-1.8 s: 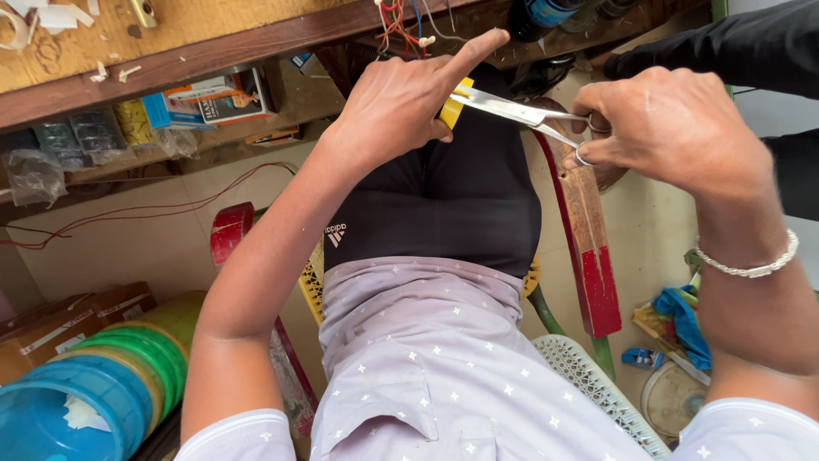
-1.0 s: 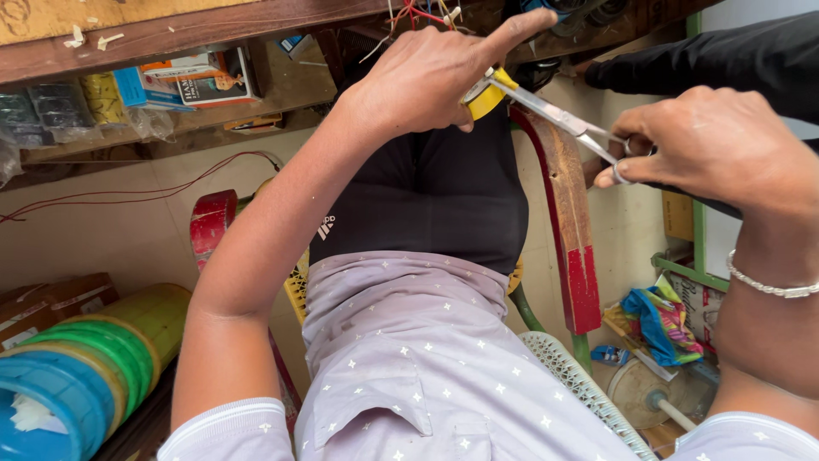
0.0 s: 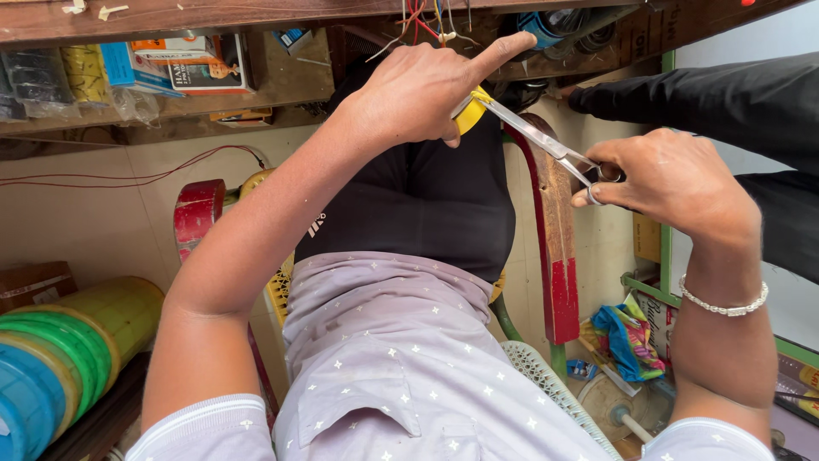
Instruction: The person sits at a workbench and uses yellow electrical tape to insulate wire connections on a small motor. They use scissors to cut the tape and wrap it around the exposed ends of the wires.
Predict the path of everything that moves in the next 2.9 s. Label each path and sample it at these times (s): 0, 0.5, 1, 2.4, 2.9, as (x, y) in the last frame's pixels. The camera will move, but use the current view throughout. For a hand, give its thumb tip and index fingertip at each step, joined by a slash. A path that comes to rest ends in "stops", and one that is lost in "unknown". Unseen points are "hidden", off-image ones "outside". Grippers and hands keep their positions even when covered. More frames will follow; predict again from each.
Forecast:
steel scissors: (550, 146) (631, 75) hidden outside outside
yellow electrical tape roll: (468, 110) (478, 88) (444, 147) (377, 224) (361, 230)
motor wire bundle with black capacitor: (422, 23) (422, 23) (422, 23) (407, 55) (382, 47)
left hand: (448, 134)/(530, 29) (457, 124)/(537, 5) (438, 210)/(435, 17) (381, 246)/(389, 198) (369, 253)/(380, 206)
right hand: (576, 200)/(587, 163) (630, 151)/(644, 118) outside (445, 86)/(441, 79) (451, 102)/(445, 90)

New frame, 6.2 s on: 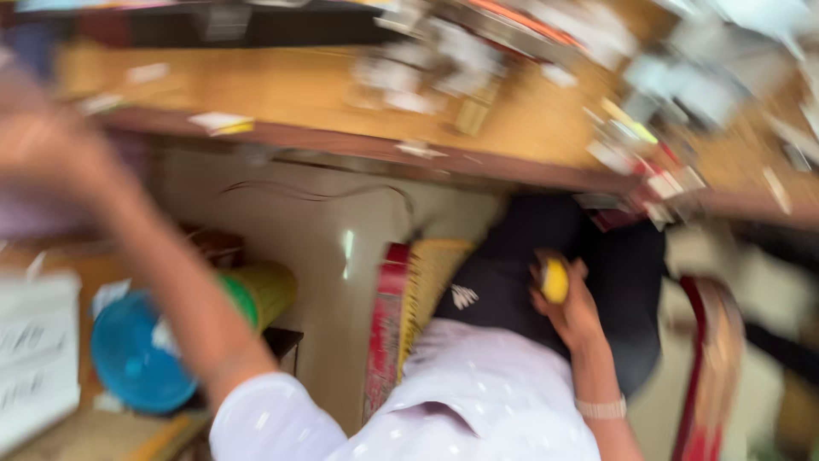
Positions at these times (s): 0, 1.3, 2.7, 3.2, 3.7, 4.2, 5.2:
yellow electrical tape roll: (553, 280) (571, 306) (550, 355) (538, 342) (537, 343) (545, 338) (545, 338)
motor wire bundle with black capacitor: (653, 186) (653, 186) (653, 186) (663, 215) (715, 292) stops
left hand: outside (588, 296)/(597, 290) (645, 200)/(635, 198) (630, 155)/(641, 139) (548, 221)/(550, 215) (541, 237)/(544, 231) (561, 199)/(602, 172)
right hand: (582, 261)/(542, 254) (588, 304)/(574, 283) (562, 370)/(571, 337) (535, 368)/(544, 333) (533, 359)/(547, 323) (538, 353)/(550, 322) (629, 346)/(628, 328)

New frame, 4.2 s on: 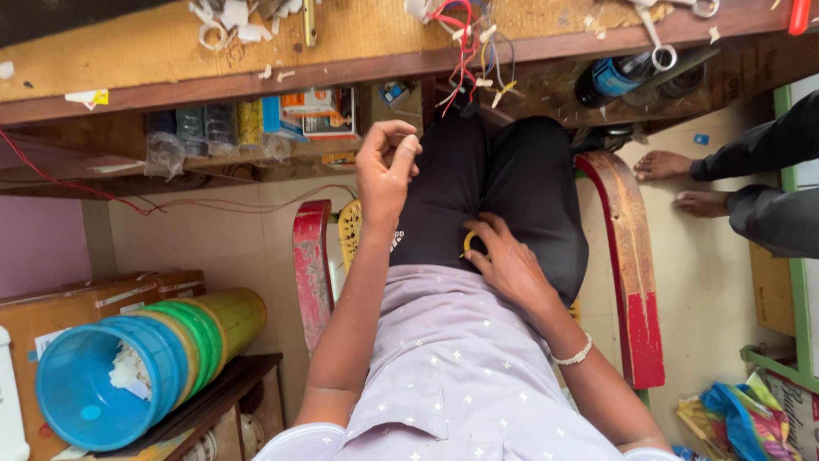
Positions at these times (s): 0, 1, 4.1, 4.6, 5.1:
motor wire bundle with black capacitor: (473, 54) (473, 54) (473, 54) (489, 88) (492, 103)
left hand: (412, 137)/(412, 131) (409, 95)/(419, 53) (430, 160)/(425, 159) (470, 170)/(469, 174) (469, 134)/(459, 100)
right hand: (469, 254)/(469, 224) (531, 209)/(526, 196) (558, 77)/(558, 70) (494, 109)/(504, 78) (499, 115)/(495, 114)

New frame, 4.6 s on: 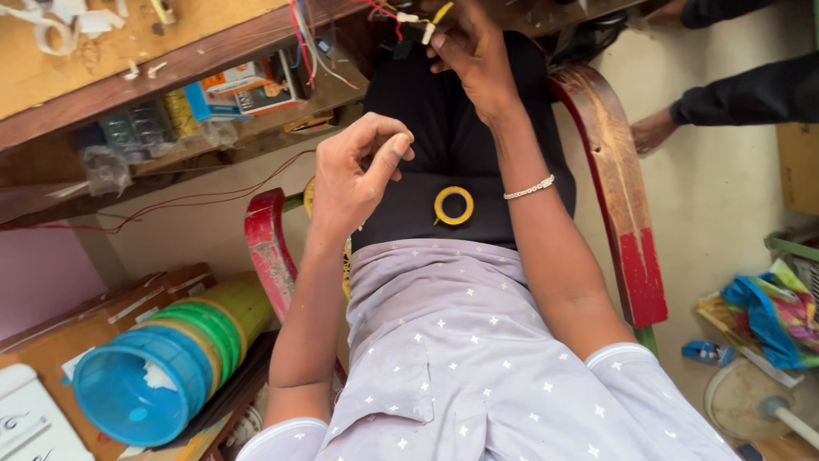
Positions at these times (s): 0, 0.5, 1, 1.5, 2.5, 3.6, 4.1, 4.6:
motor wire bundle with black capacitor: (409, 20) (404, 47) (396, 36) outside outside outside outside outside
left hand: (403, 136)/(406, 139) (396, 88)/(376, 46) (398, 70)/(392, 57) outside outside outside outside outside
right hand: (434, 40)/outside (430, 53)/(427, 52) (488, 17)/(488, 1) outside outside outside outside outside

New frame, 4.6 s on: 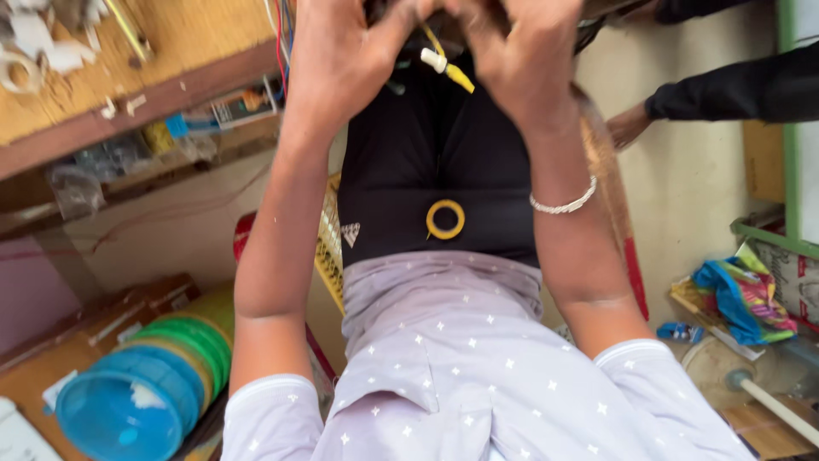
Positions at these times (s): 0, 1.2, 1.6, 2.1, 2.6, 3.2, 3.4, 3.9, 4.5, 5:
motor wire bundle with black capacitor: (429, 36) (413, 6) outside outside outside outside outside outside outside outside
left hand: (418, 9)/outside (410, 17)/outside outside outside outside outside outside outside (390, 3)/outside outside
right hand: (463, 12)/(472, 8) outside outside outside outside outside outside outside outside outside

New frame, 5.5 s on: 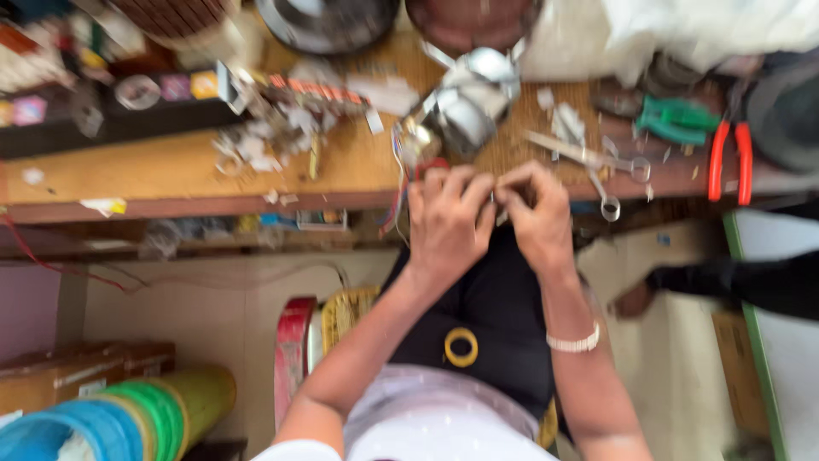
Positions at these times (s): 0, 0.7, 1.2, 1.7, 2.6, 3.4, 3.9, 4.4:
motor wire bundle with black capacitor: (494, 202) (481, 204) (456, 216) (449, 213) (451, 195) (482, 179) (489, 175) (491, 167)
left hand: (493, 196)/(492, 174) (484, 241)/(485, 234) (453, 260)/(438, 216) (459, 233)/(440, 199) (432, 210)/(425, 181) (492, 181)/(489, 162) (505, 171)/(501, 151) (498, 167)/(497, 151)
right hand: (499, 182)/(502, 181) (521, 201)/(517, 202) (485, 221)/(480, 221) (473, 234)/(471, 214) (482, 198)/(481, 197) (497, 172)/(500, 168) (506, 167)/(510, 165) (504, 169)/(509, 164)

